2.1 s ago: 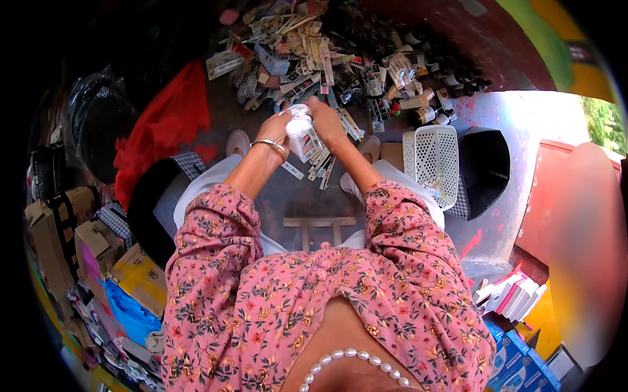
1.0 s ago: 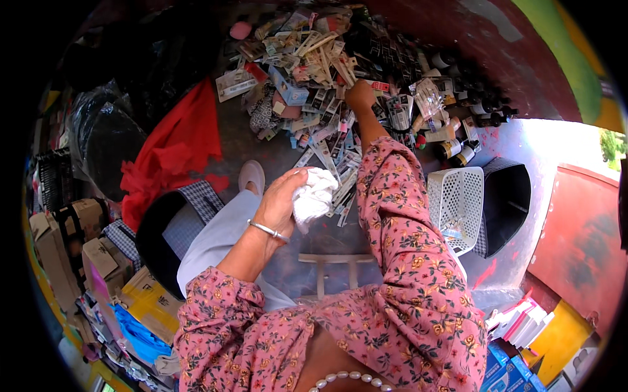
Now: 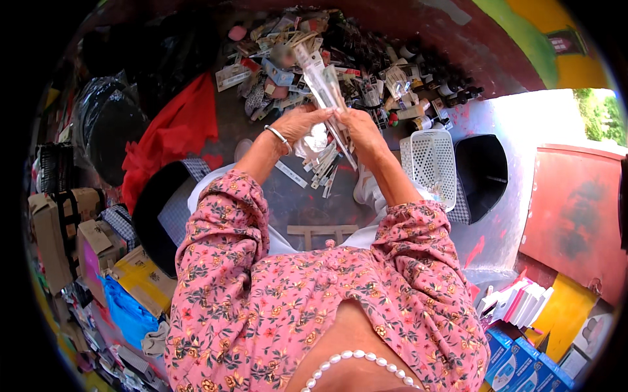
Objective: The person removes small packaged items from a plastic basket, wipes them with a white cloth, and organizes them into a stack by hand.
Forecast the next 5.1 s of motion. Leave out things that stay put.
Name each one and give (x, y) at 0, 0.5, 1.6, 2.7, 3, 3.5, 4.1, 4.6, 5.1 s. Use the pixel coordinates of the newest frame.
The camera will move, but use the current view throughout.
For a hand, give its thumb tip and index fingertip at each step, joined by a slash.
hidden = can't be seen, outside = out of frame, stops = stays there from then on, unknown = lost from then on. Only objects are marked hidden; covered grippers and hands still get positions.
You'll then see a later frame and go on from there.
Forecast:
white cloth: (312, 143) (308, 129) (310, 129) (307, 133) (307, 132) (316, 136) (305, 134) (297, 132) (300, 126)
bunch of long slim packets: (325, 93) (326, 91) (322, 101) (320, 106) (318, 104) (326, 104) (315, 106) (307, 107) (297, 100)
left hand: (330, 109)/(338, 112) (320, 97)/(323, 96) (324, 101)/(327, 99) (324, 104)/(326, 102) (324, 101)/(329, 101) (330, 108)/(334, 101) (320, 103)/(323, 100) (313, 101)/(315, 100) (304, 92)/(302, 90)
right hand: (338, 113)/(329, 119) (348, 114)/(340, 121) (346, 107)/(341, 117) (342, 120)/(345, 117) (366, 107)/(364, 109) (369, 110)/(354, 115) (367, 106)/(350, 121) (355, 125)/(350, 124) (375, 106)/(373, 105)

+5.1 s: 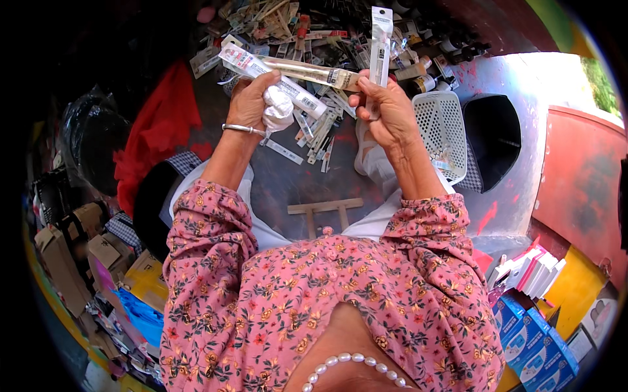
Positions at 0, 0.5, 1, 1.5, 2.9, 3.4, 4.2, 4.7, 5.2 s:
white cloth: (278, 109) (283, 117) (286, 139) (296, 149) (305, 151) (306, 152) (306, 157) (308, 157) (295, 136)
bunch of long slim packets: (272, 79) (280, 86) (306, 109) (323, 121) (332, 124) (333, 121) (330, 121) (330, 122) (309, 100)
left hand: (276, 70)/(275, 68) (288, 81)/(287, 80) (313, 111)/(318, 102) (331, 122)/(337, 114) (337, 125)/(345, 115) (333, 128)/(339, 116) (335, 133)/(339, 114) (334, 132)/(333, 123) (313, 105)/(314, 105)
right hand: (363, 77)/(360, 75) (387, 59)/(382, 61) (380, 50)/(379, 53) (351, 61)/(349, 66) (351, 58)/(347, 65) (346, 61)/(343, 65) (351, 59)/(351, 57) (353, 60)/(353, 58) (375, 46)/(349, 61)

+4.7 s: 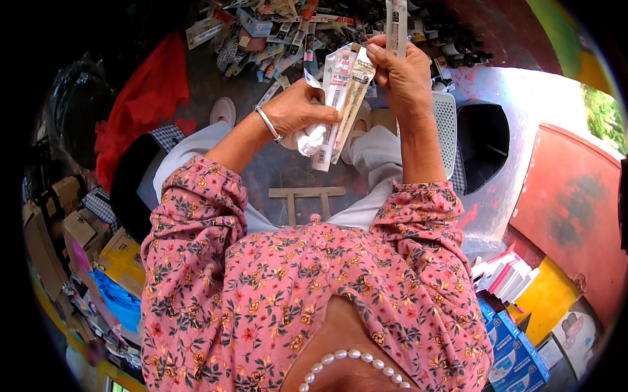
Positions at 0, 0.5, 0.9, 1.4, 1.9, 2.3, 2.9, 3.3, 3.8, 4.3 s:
white cloth: (308, 139) (297, 116) (288, 104) (294, 94) (293, 94) (292, 100) (288, 103) (286, 103) (296, 110) (287, 92)
bunch of long slim packets: (338, 106) (316, 81) (304, 70) (310, 61) (310, 62) (309, 69) (324, 66) (329, 68) (336, 56) (332, 64)
left hand: (340, 116)/(337, 107) (321, 86)/(320, 87) (307, 71)/(308, 69) (307, 66)/(311, 61) (305, 67)/(309, 61) (312, 67)/(316, 62) (310, 67)/(315, 67) (309, 64)/(311, 62) (325, 77)/(320, 79) (306, 58)/(306, 46)
right hand: (373, 47)/(372, 45) (395, 37)/(366, 48) (379, 45)/(351, 58) (333, 72)/(332, 77) (330, 76)/(330, 81) (315, 87)/(315, 92) (313, 83)/(312, 82) (335, 78)/(333, 84) (322, 70)/(328, 74) (326, 74)/(323, 84)

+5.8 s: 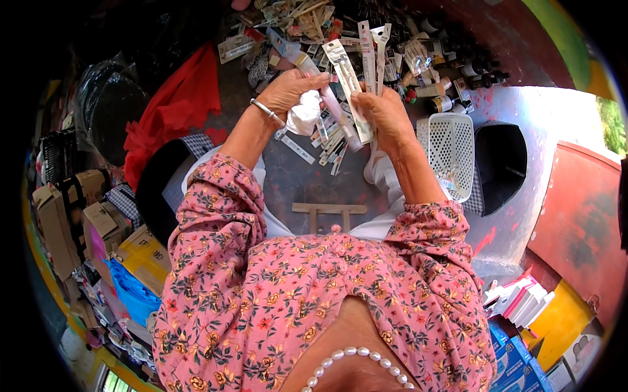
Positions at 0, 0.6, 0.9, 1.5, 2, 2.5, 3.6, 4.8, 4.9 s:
white cloth: (304, 114) (305, 112) (303, 110) (310, 122) (308, 121) (310, 121) (313, 114) (312, 87) (304, 88)
bunch of long slim packets: (353, 90) (350, 91) (346, 93) (354, 82) (343, 85) (336, 97) (325, 91) (311, 84) (302, 80)
left hand: (328, 76)/(328, 88) (317, 63)/(323, 86) (310, 55)/(322, 82) (334, 78)/(344, 88) (330, 78)/(338, 95) (337, 83)/(340, 92) (326, 73)/(331, 81) (311, 58)/(325, 65) (308, 56)/(322, 64)
right hand: (355, 95)/(350, 92) (353, 101)/(352, 99) (346, 111)/(347, 99) (357, 96)/(351, 87) (348, 102)/(357, 98) (380, 68)/(372, 82) (352, 84)/(363, 62) (327, 99)/(322, 87) (326, 110)/(318, 98)

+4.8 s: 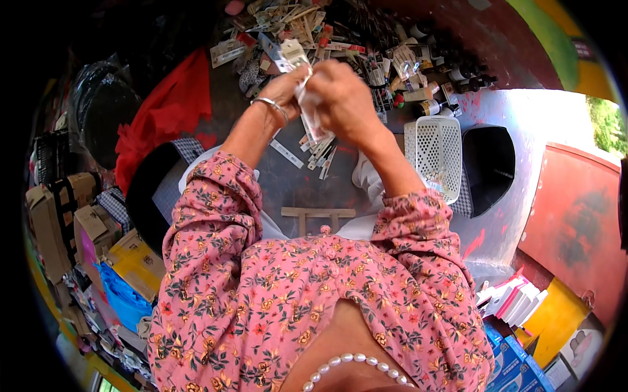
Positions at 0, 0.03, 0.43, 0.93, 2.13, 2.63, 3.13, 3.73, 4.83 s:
white cloth: (305, 90) (297, 91) (326, 76) (325, 90) (362, 60) (372, 93) (322, 146) (323, 156) (335, 91)
bunch of long slim packets: (303, 88) (295, 84) (308, 113) (308, 119) (318, 75) (286, 60) (300, 60) (308, 62) (330, 116)
left hand: (304, 63)/(318, 70) (301, 61)/(315, 69) (333, 89)/(334, 93) (335, 101)/(336, 106) (319, 49)/(345, 39) (283, 34)/(304, 19) (301, 58)/(330, 26) (321, 58)/(330, 39) (344, 107)/(352, 92)
right hand: (320, 102)/(315, 90) (318, 113)/(311, 102) (346, 87)/(348, 76) (360, 74)/(363, 65) (369, 67)/(370, 48) (385, 87)/(378, 85) (316, 108)/(313, 125) (316, 123)/(318, 129) (345, 69)/(355, 63)

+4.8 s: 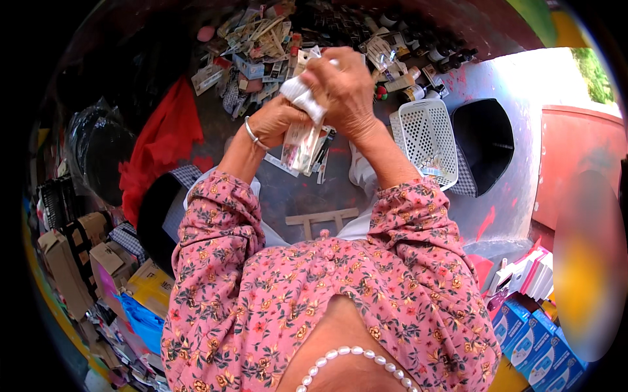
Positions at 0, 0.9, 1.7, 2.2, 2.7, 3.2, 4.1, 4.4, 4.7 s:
white cloth: (303, 98) (328, 132) (331, 109) (334, 89) (372, 76) (328, 159) (328, 122) (341, 119) (348, 112)
bunch of long slim packets: (305, 122) (273, 82) (275, 80) (285, 96) (292, 99) (283, 86) (314, 102) stops
left hand: (315, 112)/(323, 95) (275, 67)/(276, 51) (292, 73)/(296, 62) (296, 101)/(312, 73) (307, 105)/(318, 74) (301, 86)/(304, 61) (334, 112)/(338, 89) (325, 107)/(328, 90) (324, 100)/(328, 94)
right hand: (308, 74)/(316, 66) (333, 114)/(337, 109) (303, 122)/(312, 116) (335, 70)/(344, 56) (382, 55)/(378, 48) (293, 123)/(307, 130) (318, 81)/(325, 85) (334, 81)/(332, 80) (343, 72)/(338, 63)

